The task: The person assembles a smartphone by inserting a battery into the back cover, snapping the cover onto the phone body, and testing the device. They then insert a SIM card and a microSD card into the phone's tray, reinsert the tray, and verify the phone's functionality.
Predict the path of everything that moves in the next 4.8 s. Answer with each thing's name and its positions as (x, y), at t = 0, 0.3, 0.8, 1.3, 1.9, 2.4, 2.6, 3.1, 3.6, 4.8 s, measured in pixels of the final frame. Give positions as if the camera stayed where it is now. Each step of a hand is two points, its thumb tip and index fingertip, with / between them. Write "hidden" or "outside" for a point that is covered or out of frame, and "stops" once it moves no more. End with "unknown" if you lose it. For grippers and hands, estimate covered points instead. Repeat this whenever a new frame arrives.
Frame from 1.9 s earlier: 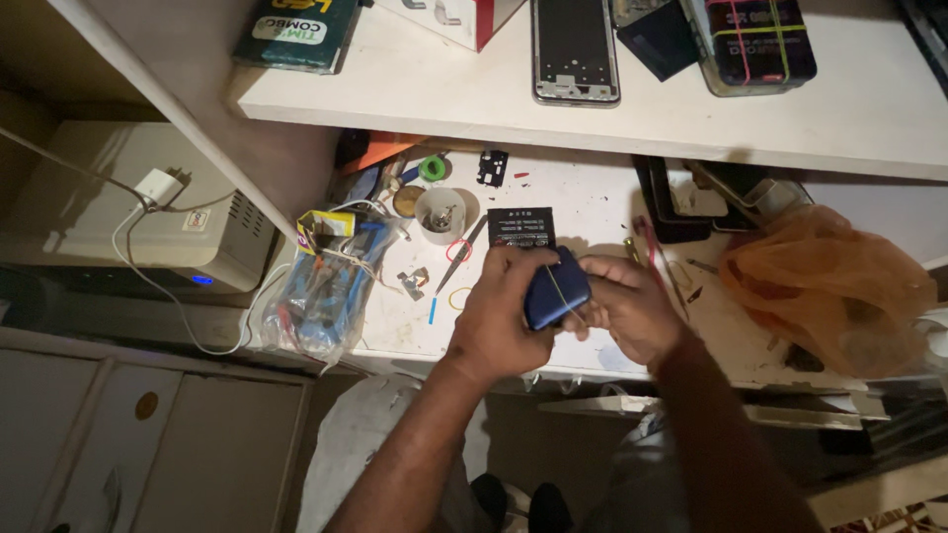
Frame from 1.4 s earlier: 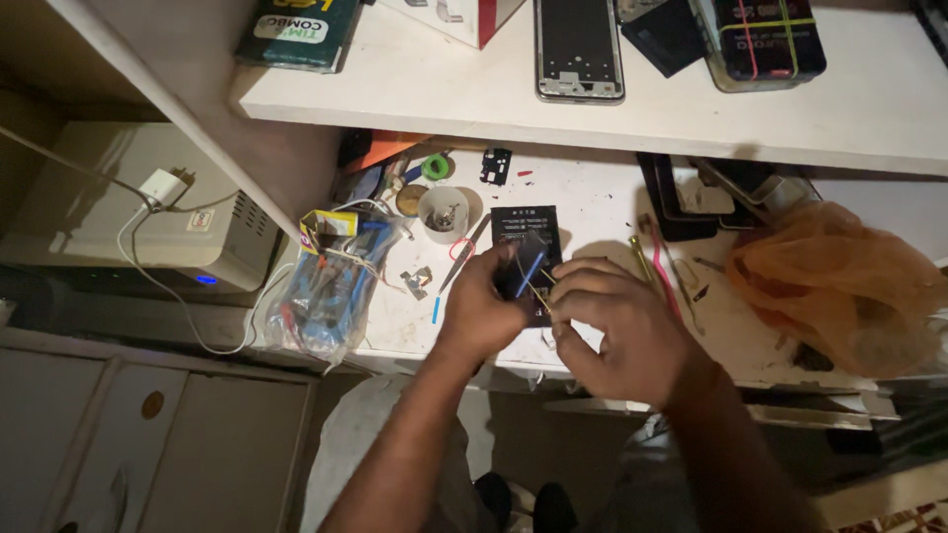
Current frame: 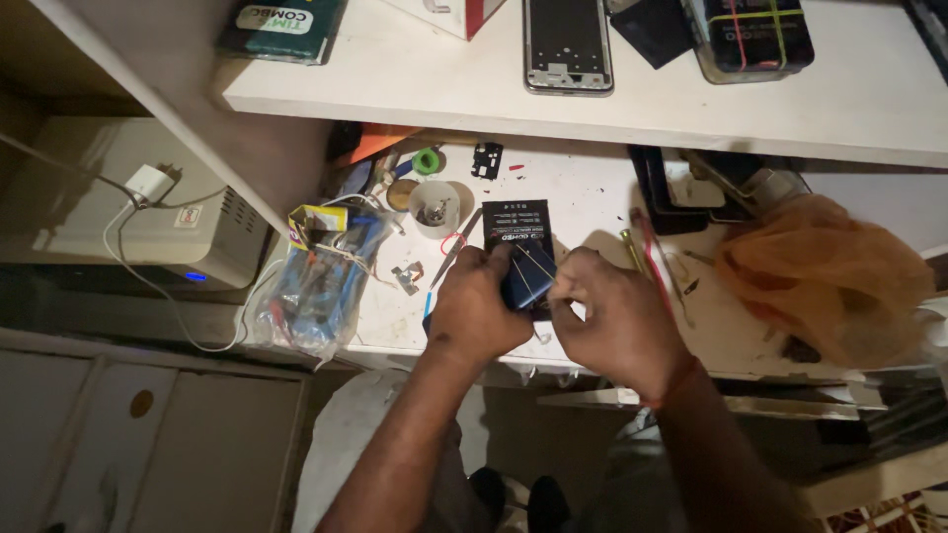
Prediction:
blue smartphone: (526, 278) (522, 275) (525, 294) (528, 295) (519, 316) (523, 324) (503, 299) (490, 290) (467, 277) (484, 279)
yellow rubber band: (536, 269) (531, 271) (538, 266) (539, 273) (528, 260) (532, 259) (501, 236) (468, 234) (438, 226) (454, 229)
left hand: (522, 311)/(507, 245) (534, 304)/(517, 258) (542, 317)/(548, 300) (544, 325)/(552, 313) (524, 316)/(559, 292) (525, 284)/(573, 294) (474, 236)/(541, 263) (419, 234)/(502, 231) (388, 237)/(472, 216) (409, 242)/(493, 219)
right hand: (550, 300)/(557, 287) (540, 294)/(555, 285) (532, 289)/(545, 240) (534, 292)/(548, 245) (574, 267)/(561, 236) (587, 250)/(566, 247) (677, 220)/(666, 209) (681, 267)/(685, 268) (687, 252)/(697, 262) (794, 268)/(807, 262)

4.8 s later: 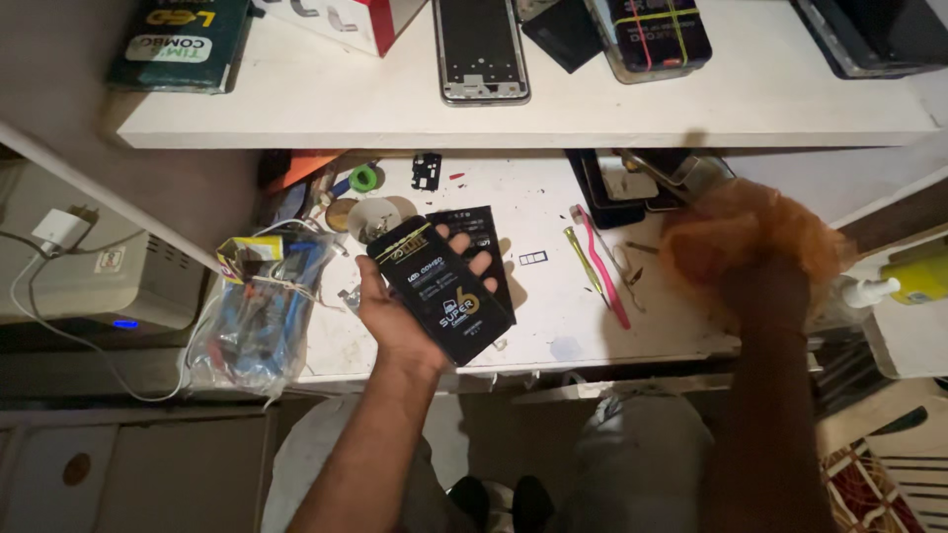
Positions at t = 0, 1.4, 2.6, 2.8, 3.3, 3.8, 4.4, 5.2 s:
blue smartphone: (437, 290) (440, 292) (441, 268) (442, 273) (473, 281) (486, 295) (475, 287) (440, 260)
yellow rubber band: (401, 243) (402, 245) (401, 226) (405, 232) (439, 231) (468, 241) (445, 232) (382, 224)
red rubber band: hidden hidden (545, 264) (550, 271) (540, 247) (530, 251) (537, 254) (512, 281)
left hand: (356, 261)/(440, 229) (363, 262)/(442, 229) (363, 241)/(436, 213) (364, 241)/(439, 211) (449, 241)/(487, 235) (481, 258)/(515, 256) (451, 252)/(490, 240) (406, 231)/(442, 216)
right hand: (730, 246)/(741, 238) (706, 236)/(729, 241) (554, 253)/(549, 251) (576, 256)/(567, 257) (559, 249)/(554, 241) (534, 261)/(532, 256) (574, 240)/(566, 255) (495, 289)/(493, 293)

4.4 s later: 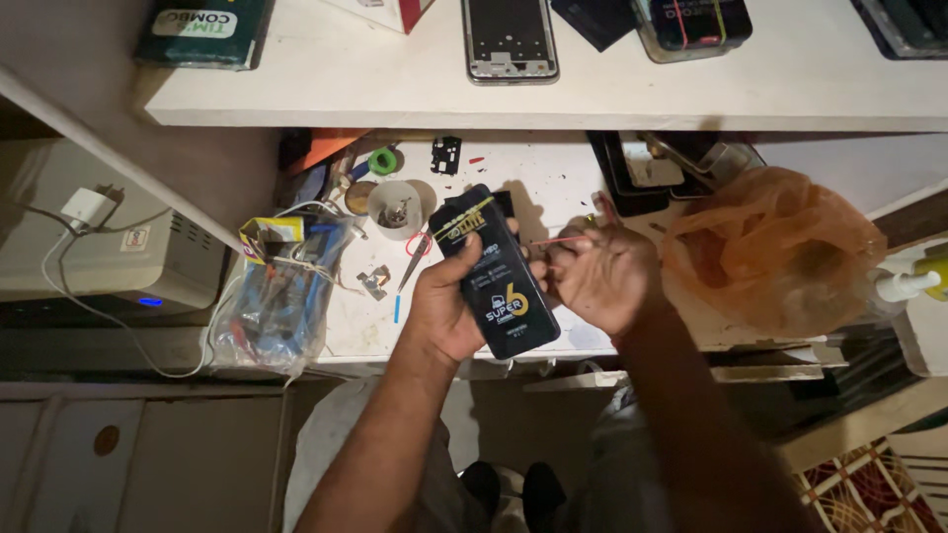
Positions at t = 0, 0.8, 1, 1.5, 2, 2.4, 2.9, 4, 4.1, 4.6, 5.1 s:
blue smartphone: (493, 272) (458, 245) (492, 237) (510, 304) (540, 313) (521, 285) (452, 262) (533, 278) (543, 289) (522, 288) (500, 250)
yellow rubber band: (464, 216) (401, 207) (440, 231) hidden hidden hidden hidden hidden hidden hidden hidden
red rubber band: (557, 240) (529, 267) (538, 269) (563, 274) (567, 301) (544, 272) (459, 276) (525, 296) (531, 305) (523, 300) (486, 270)
left hand: (470, 237)/(509, 225) (425, 214)/(460, 201) (392, 226)/(444, 203) (502, 334)/(522, 301) (523, 352)/(549, 302) (519, 329)/(532, 304) (461, 284)/(479, 265) (524, 313)/(517, 250) (519, 327)/(528, 257) (515, 317)/(506, 283) (513, 282)/(489, 250)
right hand: (596, 226)/(587, 242) (513, 275)/(510, 279) (562, 250)/(559, 240) (568, 283)/(555, 274) (553, 338)/(544, 282) (530, 290)/(530, 269) (507, 316)/(507, 328) (592, 216)/(569, 223) (568, 231)/(548, 234) (542, 253)/(538, 253) (494, 280)/(491, 259)

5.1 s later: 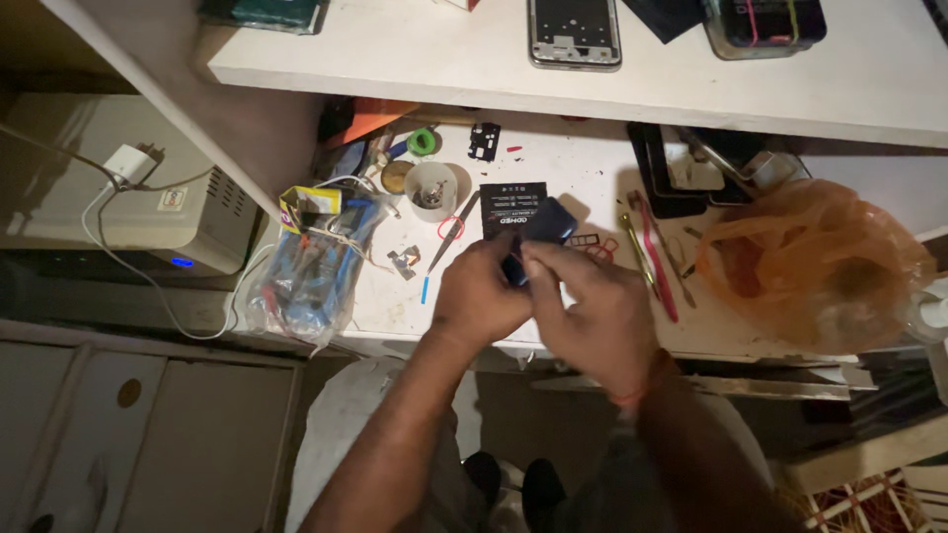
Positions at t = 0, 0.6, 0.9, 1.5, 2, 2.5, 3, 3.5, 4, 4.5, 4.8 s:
blue smartphone: (533, 241) (512, 265) (508, 260) (496, 225) (521, 221) (515, 224) (512, 227) (495, 249) (487, 275) (491, 279) (496, 284)
yellow rubber band: hidden (513, 327) (514, 316) (543, 272) (562, 277) (563, 277) (561, 276) (541, 293) (538, 314) (541, 312) (546, 314)
red rubber band: (520, 259) (513, 252) (509, 248) (503, 232) (528, 225) (528, 233) (533, 243) (508, 265) (502, 286) (505, 288) (510, 291)
left hand: (541, 275)/(518, 242) (474, 215)/(552, 242) (456, 210)/(529, 211) (449, 199)/(493, 193) (508, 239)/(540, 221) (510, 240)/(537, 234) (516, 251)/(553, 230) (406, 206)/(487, 188) (387, 213)/(472, 215) (381, 218)/(470, 223) (385, 226)/(476, 226)
right hand: (528, 269)/(526, 248) (584, 224)/(558, 235) (545, 257)/(563, 211) (509, 293)/(517, 257) (527, 299)/(537, 263) (529, 298)/(531, 267) (531, 301)/(537, 265) (512, 319)/(535, 252) (542, 268)/(513, 253) (543, 262)/(517, 260) (557, 252)/(548, 261)

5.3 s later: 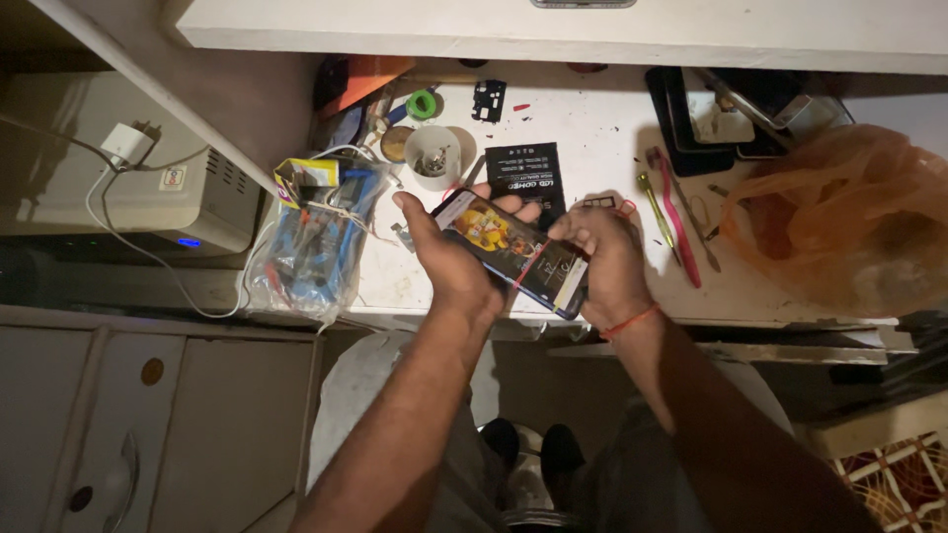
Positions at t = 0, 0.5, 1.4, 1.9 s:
blue smartphone: (512, 253) (501, 240) (490, 239) (487, 232)
yellow rubber band: (566, 281) (560, 257) (551, 261) (552, 262)
red rubber band: (529, 262) (522, 252) stops
left hand: (394, 199)/(486, 193) (384, 196)/(468, 186) (376, 200)/(459, 184) (355, 215)/(457, 163)
right hand: (581, 212)/(565, 225) (527, 268)/(524, 225) (530, 287)/(520, 211) (506, 296)/(529, 203)

